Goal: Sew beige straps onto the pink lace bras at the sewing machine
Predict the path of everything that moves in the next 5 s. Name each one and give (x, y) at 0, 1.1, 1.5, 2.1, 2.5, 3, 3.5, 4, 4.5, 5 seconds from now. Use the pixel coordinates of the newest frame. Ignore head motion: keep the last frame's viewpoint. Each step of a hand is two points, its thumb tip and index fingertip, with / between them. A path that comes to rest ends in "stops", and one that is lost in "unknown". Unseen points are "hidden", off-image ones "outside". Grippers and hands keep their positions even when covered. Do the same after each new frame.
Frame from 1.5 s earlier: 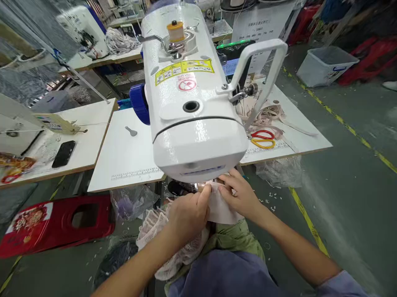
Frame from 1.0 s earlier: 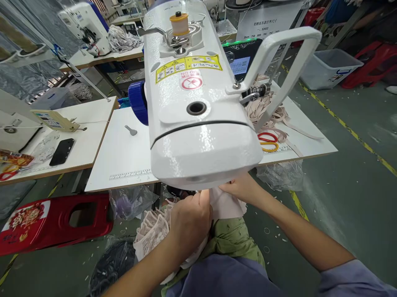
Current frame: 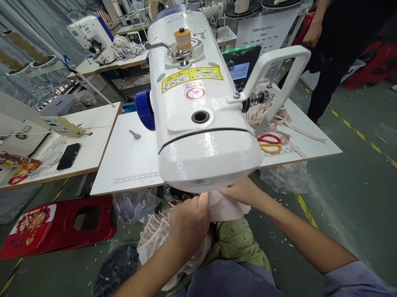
pink lace bra: (226, 207) (207, 266) (204, 232) (223, 220) (232, 211) (217, 216) (214, 219) (217, 222) (221, 217) (222, 218)
red and yellow scissors: (269, 144) (269, 144) (269, 144) (269, 144) (269, 144) (265, 149) (231, 238) (234, 246) (219, 246) (253, 234)
left hand: (203, 202)/(208, 194) (184, 218)/(190, 226) (183, 214)/(184, 219) (199, 216)/(204, 221) (207, 212)/(206, 226) (179, 209)/(179, 215) (199, 209)/(202, 217) (199, 212)/(199, 227) (202, 213)/(202, 225) (193, 212)/(197, 210)

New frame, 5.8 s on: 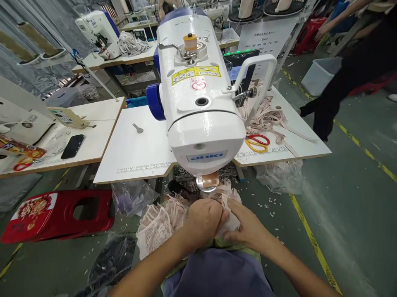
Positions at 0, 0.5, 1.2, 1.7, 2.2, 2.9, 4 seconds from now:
pink lace bra: (226, 211) (227, 202) (223, 190) (223, 191) (219, 191) (222, 189) (221, 206)
left hand: (224, 211)/(218, 220) (212, 193)/(213, 189) (207, 185)/(207, 181) (207, 185)/(206, 181) (203, 185)/(203, 181) (208, 185)/(207, 183) (212, 215)/(208, 200)
right hand: (224, 240)/(216, 211) (220, 170)/(223, 174) (213, 160)/(219, 164) (213, 159)/(214, 164) (210, 160)/(207, 160) (215, 160)/(212, 161) (225, 213)/(224, 214)

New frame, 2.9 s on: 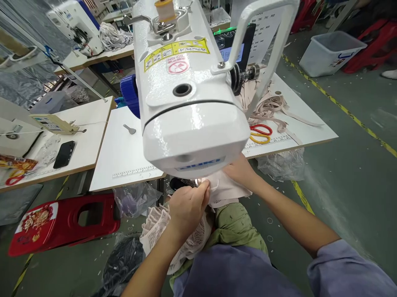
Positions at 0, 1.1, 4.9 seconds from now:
pink lace bra: (223, 189) (224, 207) (235, 223)
left hand: (208, 186)/(206, 183) (214, 217)/(209, 202) (267, 211)/(256, 202)
right hand: (213, 158)/(210, 158) (229, 216)/(228, 216) (241, 207)/(243, 204)

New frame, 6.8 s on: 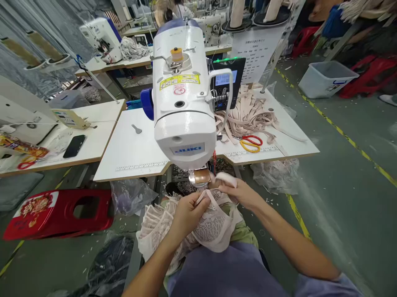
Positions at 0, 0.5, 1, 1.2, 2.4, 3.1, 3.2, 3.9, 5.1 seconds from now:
pink lace bra: (215, 223) (218, 234) (217, 232) (215, 225) (206, 207) (206, 203) (206, 202) (207, 202) (210, 189)
beige strap: (225, 178) (228, 198) (222, 193) (228, 189) (208, 182) hidden hidden hidden hidden
left hand: (208, 197)/(204, 208) (218, 210)/(215, 199) (219, 209)/(209, 220) (214, 203)/(202, 216) (198, 186)/(204, 181) (199, 179)/(206, 178) (199, 179)/(206, 179) (197, 181)/(204, 178) (193, 188)/(197, 181)
right hand: (222, 179)/(233, 182) (230, 174)/(230, 188) (221, 196)/(217, 199) (228, 193)/(225, 196) (202, 158)/(205, 161) (205, 160)/(213, 159) (204, 160)/(213, 159) (203, 160)/(207, 163) (202, 159)/(202, 160)

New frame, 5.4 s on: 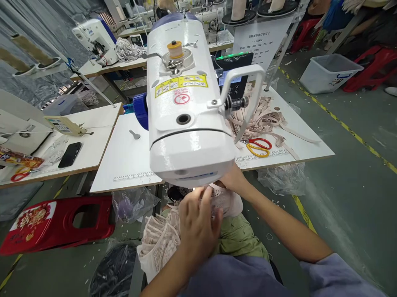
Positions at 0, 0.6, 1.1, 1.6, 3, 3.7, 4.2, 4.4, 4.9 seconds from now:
pink lace bra: (225, 202) (225, 203) (224, 203) (213, 206) (219, 212) (223, 214) (221, 217) (224, 212) (218, 223)
left hand: (214, 206)/(208, 189) (214, 203)/(212, 186) (211, 203)/(208, 188) (182, 189)/(194, 186) (157, 186)/(161, 199) (165, 199)/(164, 209) (215, 224)/(211, 232) (221, 231)/(216, 224) (212, 212)/(215, 210)
right hand: (209, 169)/(209, 171) (209, 166)/(206, 168) (208, 166)/(205, 166) (218, 181)/(216, 179) (227, 224)/(234, 232) (236, 204)/(236, 205) (216, 219)/(218, 224) (227, 196)/(227, 202) (218, 214)/(219, 216)

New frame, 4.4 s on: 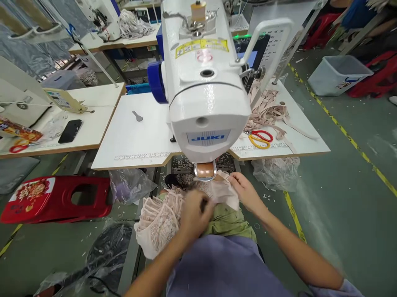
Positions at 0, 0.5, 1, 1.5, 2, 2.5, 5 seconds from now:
pink lace bra: (221, 193) (214, 201) (205, 198) (205, 198) (207, 194) (208, 192) (197, 178)
left hand: (217, 208)/(212, 202) (209, 191)/(212, 191) (211, 198)/(212, 203) (212, 193)/(213, 193) (216, 202)/(218, 204) (216, 199)/(216, 201) (202, 192)/(209, 178)
right hand: (225, 179)/(225, 184) (215, 194)/(215, 197) (224, 195)/(224, 197) (215, 194)/(211, 195) (222, 200)/(221, 204) (220, 202)/(220, 205) unknown

